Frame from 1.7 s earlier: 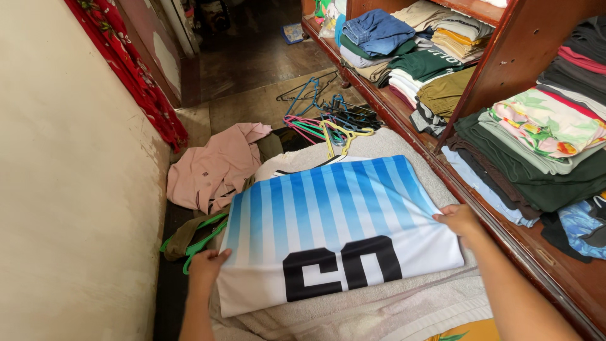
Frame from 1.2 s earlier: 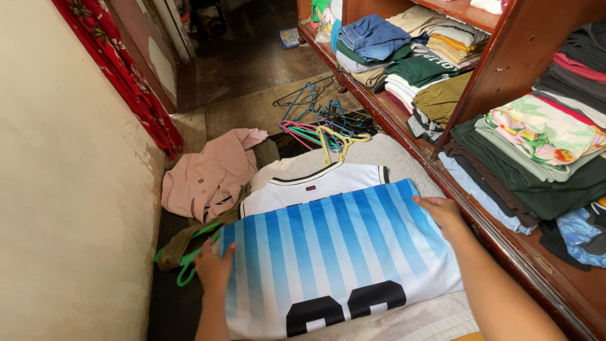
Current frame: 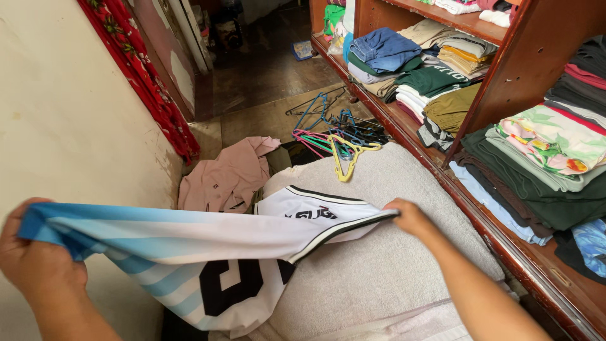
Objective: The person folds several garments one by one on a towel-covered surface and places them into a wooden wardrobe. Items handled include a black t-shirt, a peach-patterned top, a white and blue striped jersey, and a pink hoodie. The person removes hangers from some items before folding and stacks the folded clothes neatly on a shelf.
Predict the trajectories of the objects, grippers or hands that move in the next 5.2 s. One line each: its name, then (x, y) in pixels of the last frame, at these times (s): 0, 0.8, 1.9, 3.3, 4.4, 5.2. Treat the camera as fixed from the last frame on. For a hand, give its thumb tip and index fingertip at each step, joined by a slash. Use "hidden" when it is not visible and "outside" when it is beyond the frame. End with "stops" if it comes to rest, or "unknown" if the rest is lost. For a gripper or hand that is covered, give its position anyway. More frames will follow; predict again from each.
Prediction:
white and blue striped jersey: (227, 251) (325, 269) (303, 118) (335, 237) (332, 232) (344, 235)
left hand: (52, 216)/(50, 209) (204, 267)/(209, 275) (86, 124)/(105, 115) (205, 294)/(200, 307) (269, 245)/(258, 233) (298, 253)/(274, 235)
right hand: (393, 218)/(383, 209) (448, 213)/(452, 219) (521, 52)/(510, 45) (485, 241)/(484, 233) (344, 244)/(341, 221) (448, 183)/(444, 178)

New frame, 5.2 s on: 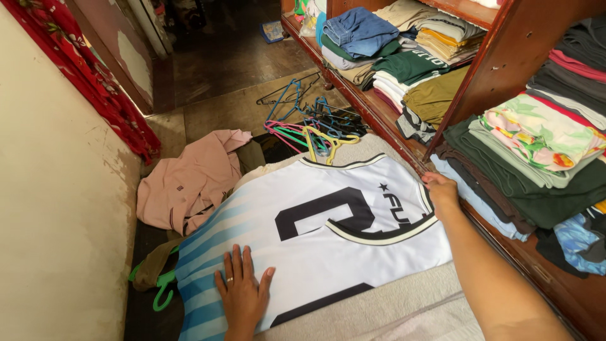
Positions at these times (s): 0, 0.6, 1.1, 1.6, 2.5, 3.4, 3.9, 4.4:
white and blue striped jersey: (322, 242) (322, 233) (315, 237) (310, 233) (307, 245) (319, 266) (318, 268) (322, 263)
left hand: (271, 268)/(244, 249) (267, 267)/(241, 247) (268, 238)/(242, 222) (240, 197)/(237, 187) (160, 237)/(158, 223) (185, 332)/(186, 318) outside (222, 273)/(223, 254)
right hand: (428, 179)/(424, 173) (404, 170)/(404, 171) (367, 176)/(375, 165) (386, 165)/(389, 156) (422, 163)/(424, 158) (345, 258)/(342, 253) (368, 289)/(364, 285) (300, 311)/(293, 284)

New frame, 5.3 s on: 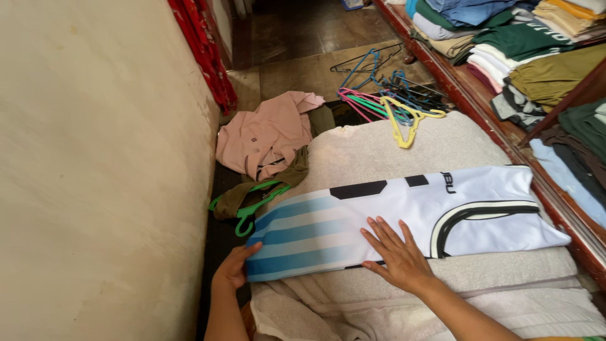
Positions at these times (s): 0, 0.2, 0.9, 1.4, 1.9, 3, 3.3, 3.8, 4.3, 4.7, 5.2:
white and blue striped jersey: (393, 216) (384, 218) (364, 216) (424, 212) (448, 219) (454, 211) (443, 213) (437, 219) (421, 215) (396, 228) (414, 225)
left hand: (259, 242)/(264, 245) (248, 222)/(256, 217) (239, 190)/(249, 179) (363, 165)/(357, 155) (481, 207)/(456, 184) (435, 229)/(420, 188) (432, 230)/(411, 196) (385, 216)/(360, 191) (364, 222)/(354, 188) (339, 230)/(331, 191) (386, 220)/(369, 173)
right hand: (364, 265)/(361, 230) (357, 264)/(357, 229) (361, 202)/(364, 182) (370, 198)/(367, 181) (502, 200)/(471, 191) (420, 214)/(418, 194) (425, 209)/(435, 186) (469, 203)/(479, 183) (449, 207)/(460, 187) (401, 220)/(403, 196) (392, 250)/(388, 227)

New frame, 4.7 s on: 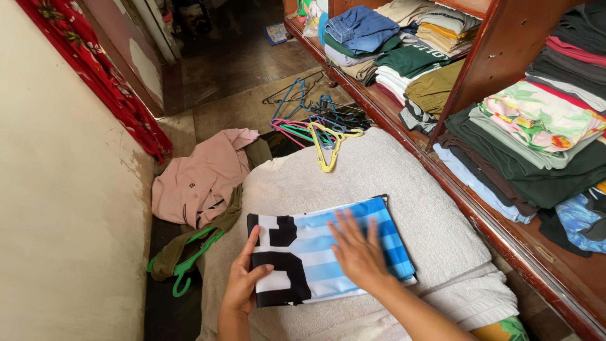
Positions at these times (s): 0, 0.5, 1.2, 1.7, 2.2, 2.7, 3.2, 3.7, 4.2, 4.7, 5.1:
white and blue striped jersey: (327, 254) (345, 248) (379, 242) (375, 243) (386, 241) (386, 239) (402, 239) (571, 232) outside outside outside
left hand: (270, 269)/(259, 229) (310, 251)/(289, 206) (372, 246)/(363, 223) (340, 248)/(322, 240) (359, 230)/(334, 209) (333, 229)/(336, 231) (377, 234)/(379, 227) (498, 208)/(504, 205) (536, 216)/(540, 215) (515, 218)/(525, 219) (505, 217)/(514, 216)
right hand: (331, 245)/(330, 219) (332, 275)/(324, 252) (388, 236)/(389, 222) (358, 302)/(365, 249) (409, 231)/(397, 232) (407, 231)/(394, 232) (420, 252)/(411, 240) (582, 235)/(538, 218) outside outside outside

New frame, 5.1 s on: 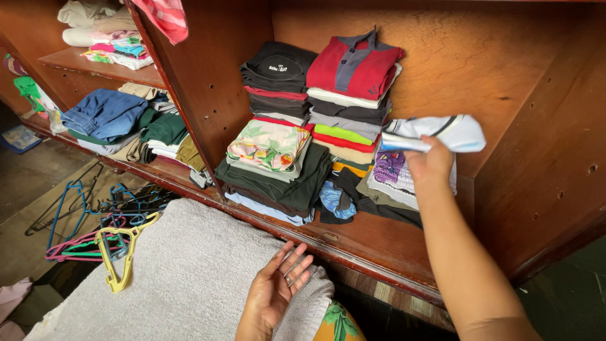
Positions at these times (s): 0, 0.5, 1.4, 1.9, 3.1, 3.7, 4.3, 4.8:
white and blue striped jersey: (434, 134) (430, 133) (423, 148) (421, 146) (426, 162) hidden hidden hidden
left hand: (280, 253)/(292, 243) (279, 252)/(291, 243) (282, 255)/(293, 247) (268, 258)/(279, 250) (206, 301)/(183, 296) outside outside outside
right hand: (423, 138)/(427, 127) (425, 143)/(421, 139) (403, 130)/(401, 123) (381, 148)/(395, 134) (247, 289)/(238, 258) outside outside outside

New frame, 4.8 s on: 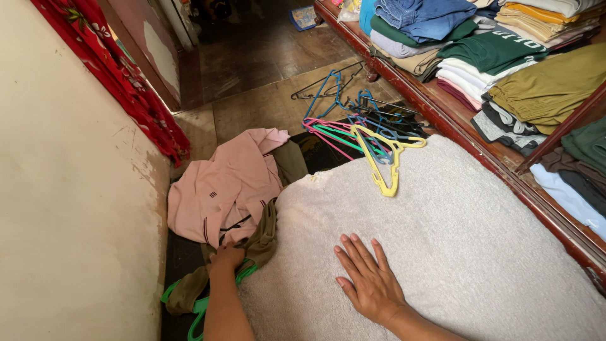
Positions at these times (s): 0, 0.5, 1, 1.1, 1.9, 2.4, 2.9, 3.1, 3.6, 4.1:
pink polo shirt: (223, 187) (221, 189) (217, 201) (220, 199) (199, 196) (276, 273) outside outside (390, 329) (365, 322)
black plastic hanger: (237, 224) (237, 224) (231, 222) (230, 231) (210, 177) (324, 222) (458, 232) (506, 290) (447, 293) (563, 165)
left hand: (244, 250)/(230, 241) (236, 235)/(211, 237) (218, 224)/(208, 238) (225, 241)/(209, 245) (181, 178)/(167, 183) (356, 259)/(364, 247) outside (415, 324)/(331, 256) (293, 268)/(295, 252) (416, 319)/(408, 290)
right hand: (338, 279)/(337, 246) (338, 282)/(337, 248) (340, 281)/(339, 247) (341, 280)/(339, 247) (339, 279)/(337, 248) (315, 314)/(344, 238) (512, 307)/(483, 277) (599, 327)/(566, 256) (600, 279)/(576, 293) (602, 162)/(581, 166)

